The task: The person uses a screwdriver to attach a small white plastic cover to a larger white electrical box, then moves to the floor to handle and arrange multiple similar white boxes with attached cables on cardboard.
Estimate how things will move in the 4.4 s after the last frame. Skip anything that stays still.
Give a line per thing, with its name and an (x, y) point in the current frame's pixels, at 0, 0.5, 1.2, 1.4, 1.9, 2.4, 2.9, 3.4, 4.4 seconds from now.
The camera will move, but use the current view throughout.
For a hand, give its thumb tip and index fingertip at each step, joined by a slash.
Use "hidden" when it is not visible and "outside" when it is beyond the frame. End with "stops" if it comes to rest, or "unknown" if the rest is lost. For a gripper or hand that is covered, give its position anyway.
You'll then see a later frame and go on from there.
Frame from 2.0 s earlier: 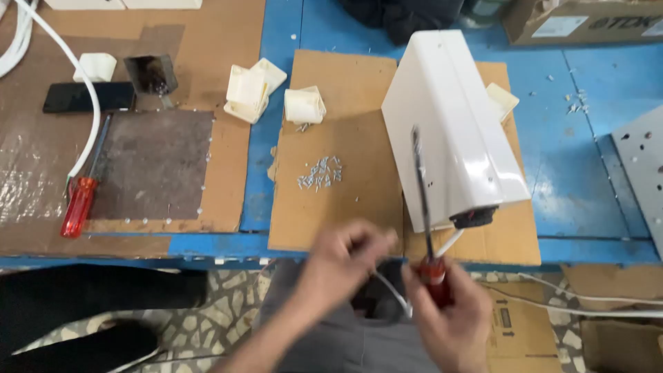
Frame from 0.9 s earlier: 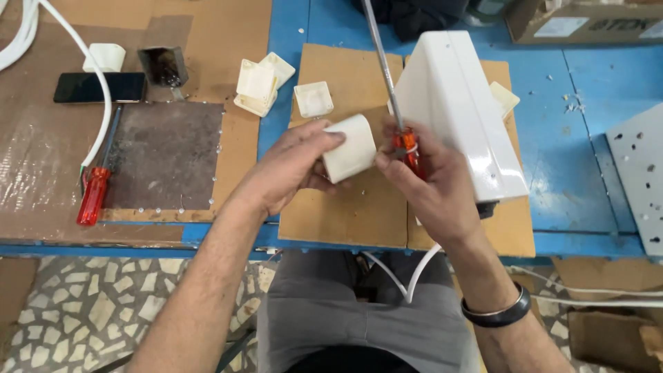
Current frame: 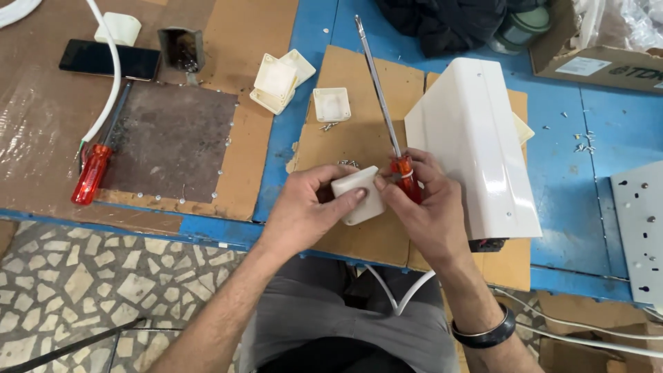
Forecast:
red-handled screwdriver: (394, 143) (395, 148) (413, 203) (415, 201) (414, 193) (414, 190) (411, 191) (408, 192) (399, 198)
small white plastic cover: (359, 196) (359, 196) (361, 221) (363, 218) (363, 208) (364, 207) (363, 207) (360, 207) (355, 200)
left hand: (362, 195)/(359, 176) (357, 195)/(358, 179) (352, 217)/(355, 206) (323, 177)/(323, 169) (323, 161)/(321, 159) (319, 164)/(323, 158) (320, 171)/(316, 166) (328, 177)/(326, 168) (345, 232)/(350, 223)
right hand: (382, 184)/(385, 173) (381, 190)/(382, 175) (381, 227)/(390, 227) (384, 222)/(393, 225) (384, 212)/(391, 216) (384, 211)/(393, 214) (381, 213)/(389, 215) (379, 212)/(385, 212) (377, 209)/(382, 210)

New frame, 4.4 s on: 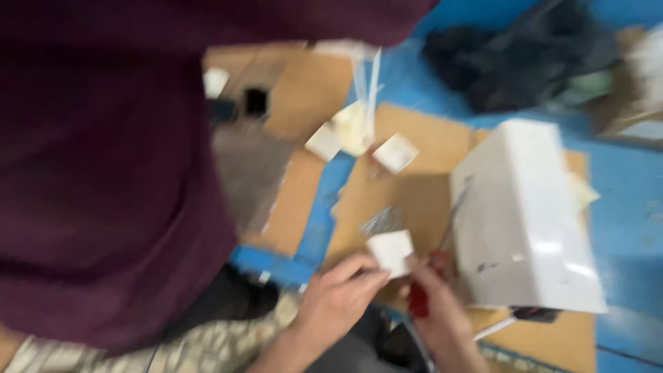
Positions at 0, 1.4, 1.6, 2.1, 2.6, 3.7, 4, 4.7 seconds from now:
red-handled screwdriver: (437, 254) (451, 308) (450, 313) (458, 352) outside outside outside outside
small white plastic cover: (392, 253) (403, 294) (414, 317) (430, 312) (444, 285) (467, 308) (490, 331) (582, 333)
left hand: (380, 283)/(386, 275) (388, 284)/(403, 280) (401, 298)/(418, 294) (412, 284)/(428, 296) (431, 267)/(437, 279) (463, 315)/(446, 284) (487, 340)/(472, 306) (557, 331)/(554, 325)
right hand: (415, 263)/(419, 264) (432, 343)/(432, 332) (439, 348)/(446, 344) outside outside outside outside outside

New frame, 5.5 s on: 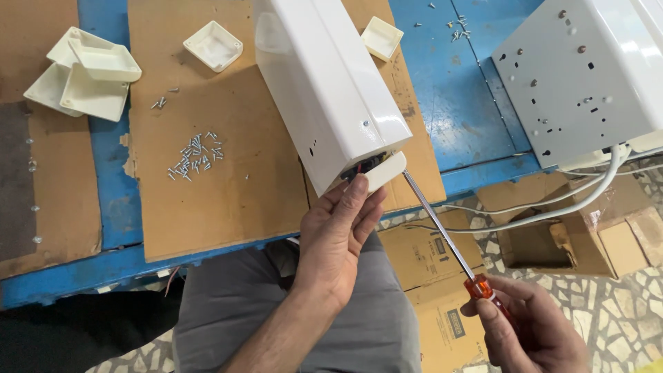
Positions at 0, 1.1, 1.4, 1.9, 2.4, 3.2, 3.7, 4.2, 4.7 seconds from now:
small white plastic cover: (381, 172) (381, 171) (382, 172) (396, 187) (398, 180) (382, 181) (377, 176) (378, 175) (373, 170)
left hand: (356, 184)/(365, 181) (347, 179)/(361, 182) (347, 180)/(361, 184) (362, 183)/(378, 180) (366, 172)/(382, 181) (366, 195)/(371, 185) (355, 190)/(362, 186) (359, 190)/(365, 186) (350, 185)/(358, 182)

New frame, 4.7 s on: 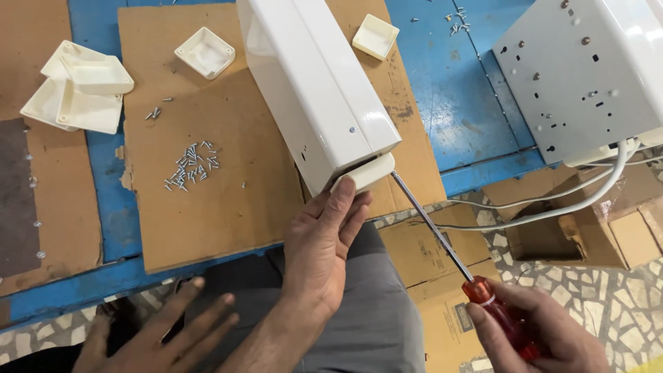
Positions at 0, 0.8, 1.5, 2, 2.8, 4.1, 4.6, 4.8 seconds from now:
red-handled screwdriver: (463, 269) (452, 269) (451, 264) (444, 264) (440, 267) (404, 301) stops
small white plastic cover: (368, 172) (367, 170) (367, 169) (365, 166) (363, 164) stops
left hand: (344, 188)/(353, 184) (342, 185)/(354, 186) (342, 184)/(349, 183) (341, 180)/(349, 182) (340, 179)/(346, 182) (308, 209)/(322, 213) (314, 211)/(324, 220) (320, 212)/(328, 218)
right hand: (480, 311)/(494, 286) (474, 309)/(468, 292) (468, 295)/(465, 278) (447, 277)/(420, 270) (471, 281)/(440, 279) (417, 329)/(416, 310) (416, 329)/(421, 305) (414, 329)/(422, 302)

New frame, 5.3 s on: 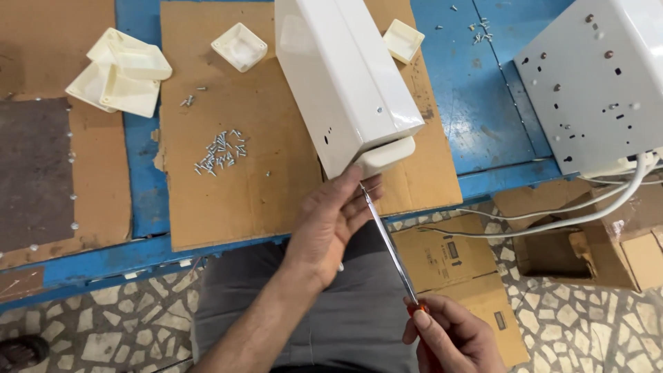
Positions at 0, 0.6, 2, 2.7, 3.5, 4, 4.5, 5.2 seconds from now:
red-handled screwdriver: (409, 290) (403, 278) (407, 276) (393, 273) (390, 274) (394, 273) (395, 269) (390, 267)
left hand: (348, 174)/(366, 174) (372, 166)/(382, 171) (372, 205)/(395, 212) (372, 201)/(388, 213) (373, 196)/(389, 210) (369, 192)/(385, 208) stops
right hand: (422, 317)/(411, 306) (403, 312)/(411, 286) (435, 294)/(402, 291) (407, 307)/(383, 306) (404, 303)/(384, 324) (419, 298)/(390, 315) (422, 300)/(390, 309) (401, 299)/(400, 280)

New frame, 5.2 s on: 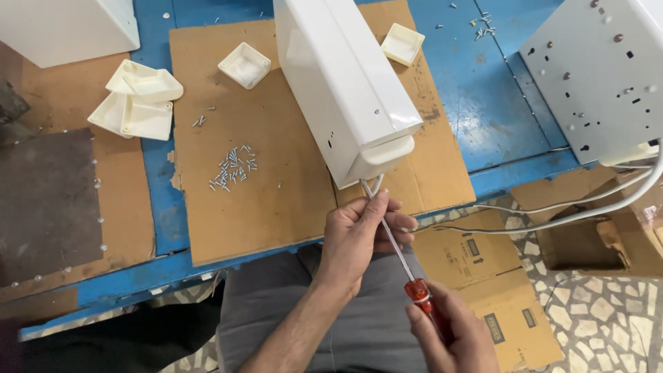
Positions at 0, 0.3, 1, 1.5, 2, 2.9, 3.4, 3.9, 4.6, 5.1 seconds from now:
red-handled screwdriver: (408, 271) (455, 251) (475, 233) (469, 241) (455, 239) (459, 235) (444, 242) (462, 241) (458, 245) (454, 242)
large white electrical box with cable: (344, 81) (344, 81) (344, 81) (358, 63) (348, 61) (341, 60) (335, 64) (355, 54) stops
left hand: (378, 195)/(398, 209) (411, 184)/(430, 199) (452, 35)/(425, 48) (427, 35)/(402, 56) (407, 26)/(387, 51) (403, 36)/(384, 57) (391, 36)/(374, 53) (407, 37)/(396, 51) (411, 39)/(407, 51) (414, 34)/(406, 50)
right hand: (421, 304)/(420, 284) (475, 292)/(471, 273) (491, 266)/(505, 238) (503, 265)/(486, 263) (478, 256)/(459, 254) (484, 253)/(478, 244) (478, 260)/(468, 245) (486, 255)/(475, 253) (483, 259)/(465, 264) (471, 266)/(463, 258)

